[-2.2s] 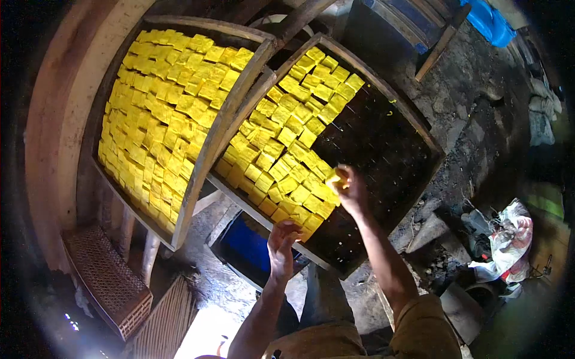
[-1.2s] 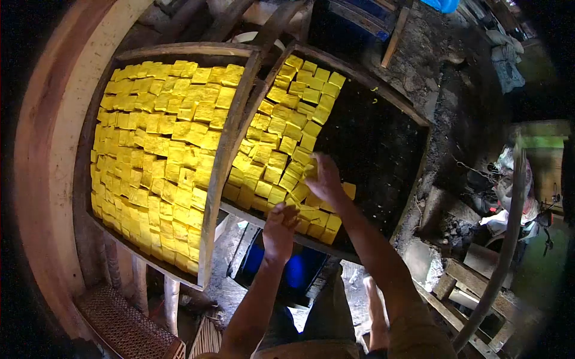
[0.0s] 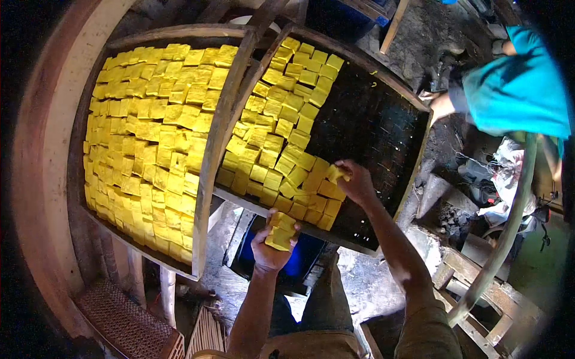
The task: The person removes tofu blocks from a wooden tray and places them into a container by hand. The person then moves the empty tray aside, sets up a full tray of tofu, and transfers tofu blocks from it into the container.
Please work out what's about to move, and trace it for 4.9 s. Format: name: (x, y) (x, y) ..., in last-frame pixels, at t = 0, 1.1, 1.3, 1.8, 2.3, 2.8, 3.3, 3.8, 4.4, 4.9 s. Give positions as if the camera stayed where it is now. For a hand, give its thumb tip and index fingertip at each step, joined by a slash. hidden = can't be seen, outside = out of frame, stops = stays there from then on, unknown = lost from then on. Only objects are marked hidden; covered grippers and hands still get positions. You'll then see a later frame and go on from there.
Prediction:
stack of yellow tofu blocks: (281, 232) (262, 214) (276, 209) (290, 242) (282, 251) (279, 246) (273, 242) (285, 243) (288, 263) (278, 271)
handful of yellow tofu blocks: hidden hidden hidden hidden hidden hidden hidden hidden (336, 209) (317, 211)
left hand: (267, 227)/(274, 211) (246, 213)/(266, 193) (259, 206)/(279, 189) (266, 236)/(286, 222) (258, 246)/(277, 230) (248, 242)/(275, 227) (245, 231)/(271, 222) (271, 220)/(293, 215) (271, 251)/(294, 242) (259, 259)/(282, 249)
right hand: (335, 180)/(335, 165) (303, 178)/(303, 157) (300, 220)/(298, 193) (342, 205)/(343, 191) (328, 202)/(328, 183) (315, 202)/(316, 179) (292, 191)/(290, 172) (294, 257)/(281, 243) (332, 210)/(335, 201) (313, 215)/(316, 195)

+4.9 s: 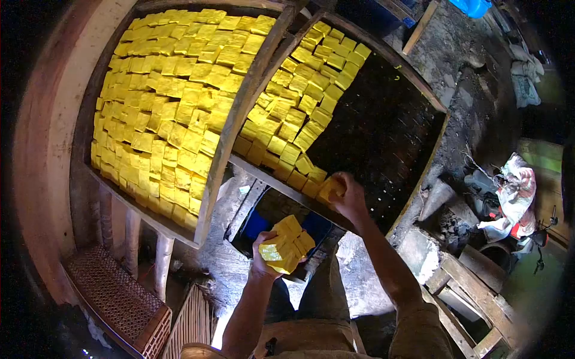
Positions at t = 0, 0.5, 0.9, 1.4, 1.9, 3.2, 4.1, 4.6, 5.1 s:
stack of yellow tofu blocks: (287, 245) (273, 247) (263, 259) (276, 291) (283, 293) (283, 271) (288, 263) (290, 281) (294, 282)
handful of yellow tofu blocks: (331, 190) (312, 183) (307, 167) (316, 163) (284, 236) (275, 257) (273, 244) hidden hidden
left hand: (269, 231)/(293, 223) (254, 235)/(279, 225) (243, 251)/(268, 239) (255, 292)/(274, 275) (272, 297)/(279, 279) (276, 260)/(284, 251) (276, 267)/(287, 252) (282, 289)/(290, 272) (285, 287)/(294, 272)
right hand: (327, 194)/(332, 174) (310, 188)/(317, 167) (311, 167)/(317, 152) (322, 163)/(315, 154) (285, 240)/(280, 232) (289, 282)/(269, 279) (273, 248)/(270, 237) (281, 233)/(272, 229) (286, 209)/(281, 204)

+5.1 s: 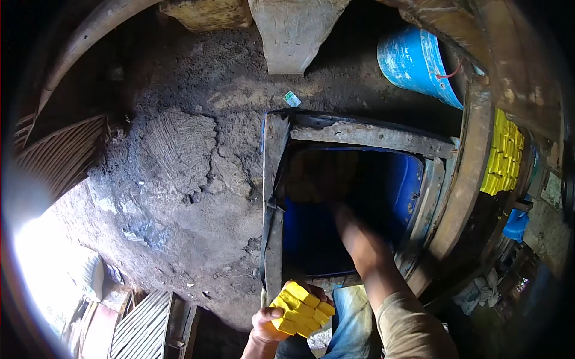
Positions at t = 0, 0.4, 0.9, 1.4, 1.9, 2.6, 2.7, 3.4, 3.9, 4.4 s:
stack of yellow tofu blocks: (301, 310) (298, 306) (301, 308) (301, 307) (301, 306) (305, 304) (303, 304) (327, 271) (333, 252) (327, 261)
left hand: (276, 307)/(306, 289) (272, 310)/(302, 286) (275, 309)/(308, 285) (274, 310)/(305, 286) (276, 310)/(309, 287) (281, 304)/(309, 284) (278, 299)/(301, 281) (301, 261)/(334, 249) (313, 242)/(344, 226) (313, 247)/(331, 220)
right hand: (309, 174)/(310, 162) (304, 172)/(305, 162) (307, 177)/(308, 170) (317, 169)/(320, 158) (318, 164)/(320, 155) (325, 166)/(326, 154) (324, 165)/(324, 153) (343, 185)/(347, 172) (339, 244)/(340, 223) (338, 180)/(345, 157)

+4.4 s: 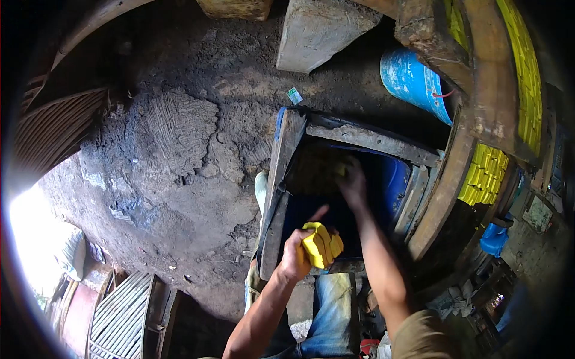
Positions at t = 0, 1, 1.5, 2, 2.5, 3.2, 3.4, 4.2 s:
stack of yellow tofu blocks: (321, 245) (321, 249) (328, 245) (351, 258) (361, 252) (344, 253) (341, 227) hidden
left hand: (311, 230)/(326, 209) (308, 234)/(329, 223) (319, 228)/(337, 218) (328, 251)/(348, 213) (332, 244)/(349, 221) (327, 251)/(335, 221) (306, 228)/(327, 207) (307, 314)/(317, 266)
right hand: (332, 175)/(341, 156) (347, 167)/(350, 162) (333, 238)/(341, 211) (368, 252)/(379, 237) (370, 258)/(382, 230) (343, 279)/(358, 230) (331, 252)/(329, 216) (307, 164)/(311, 149)

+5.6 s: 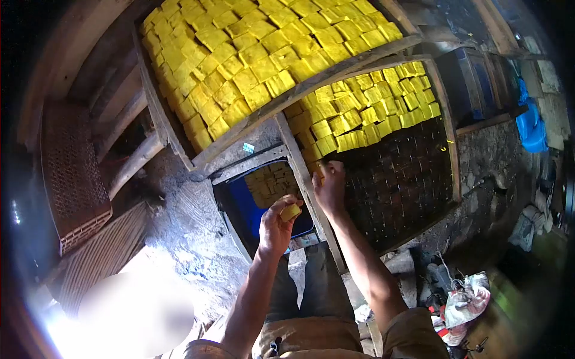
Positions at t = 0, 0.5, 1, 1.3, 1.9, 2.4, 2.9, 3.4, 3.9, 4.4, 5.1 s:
stack of yellow tofu blocks: (290, 212) (285, 219) (282, 220) (287, 219) (350, 194) (380, 173) (350, 185) (350, 188) (348, 190) (356, 149) (385, 134)
left hand: (278, 202)/(290, 198) (287, 220)/(286, 210) (283, 220)/(282, 210) (286, 221)/(287, 210) (334, 178)/(346, 172) (371, 162)/(372, 141) (336, 171)/(343, 159) (338, 173)/(344, 159) (334, 177)/(340, 160) (347, 136)/(357, 130) (366, 116)/(388, 116)
right hand: (315, 173)/(322, 162) (325, 190)/(320, 179) (337, 196)/(332, 182) (336, 216)/(329, 200) (351, 213)/(353, 188) (437, 117)/(442, 116) (427, 96)/(431, 92) (426, 82)/(426, 80) (429, 76)/(432, 75) (415, 67)/(429, 63) (429, 120)/(431, 115)

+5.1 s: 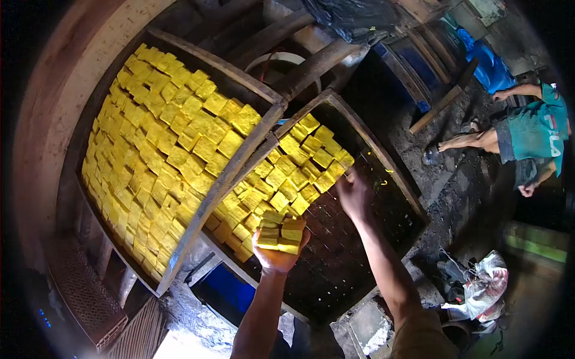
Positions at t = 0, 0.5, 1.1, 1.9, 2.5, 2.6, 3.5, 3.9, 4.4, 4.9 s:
stack of yellow tofu blocks: (280, 233) (279, 265) (279, 281) (270, 256) (286, 258) (285, 257) (274, 298) (274, 305) (267, 313) (251, 343)
handful of yellow tofu blocks: hidden hidden hidden (331, 172) (331, 172) (331, 172) (317, 163) (299, 151) (279, 141) (200, 303)
left hand: (255, 226)/(279, 213) (252, 257)/(280, 244) (245, 270)/(279, 259) (239, 247)/(272, 235) (273, 236)/(296, 230) (270, 245)/(297, 236) (257, 292)/(282, 279) (257, 302)/(283, 293) (253, 307)/(276, 297) (237, 344)/(253, 333)
right hand: (338, 182)/(342, 171) (334, 150)/(337, 140) (322, 135)/(328, 122) (301, 126)/(306, 119) (301, 266)/(286, 243) (326, 187)/(330, 171) (318, 169)/(322, 154) (304, 158)/(309, 138) (289, 140)/(293, 130) (291, 267)/(264, 252)

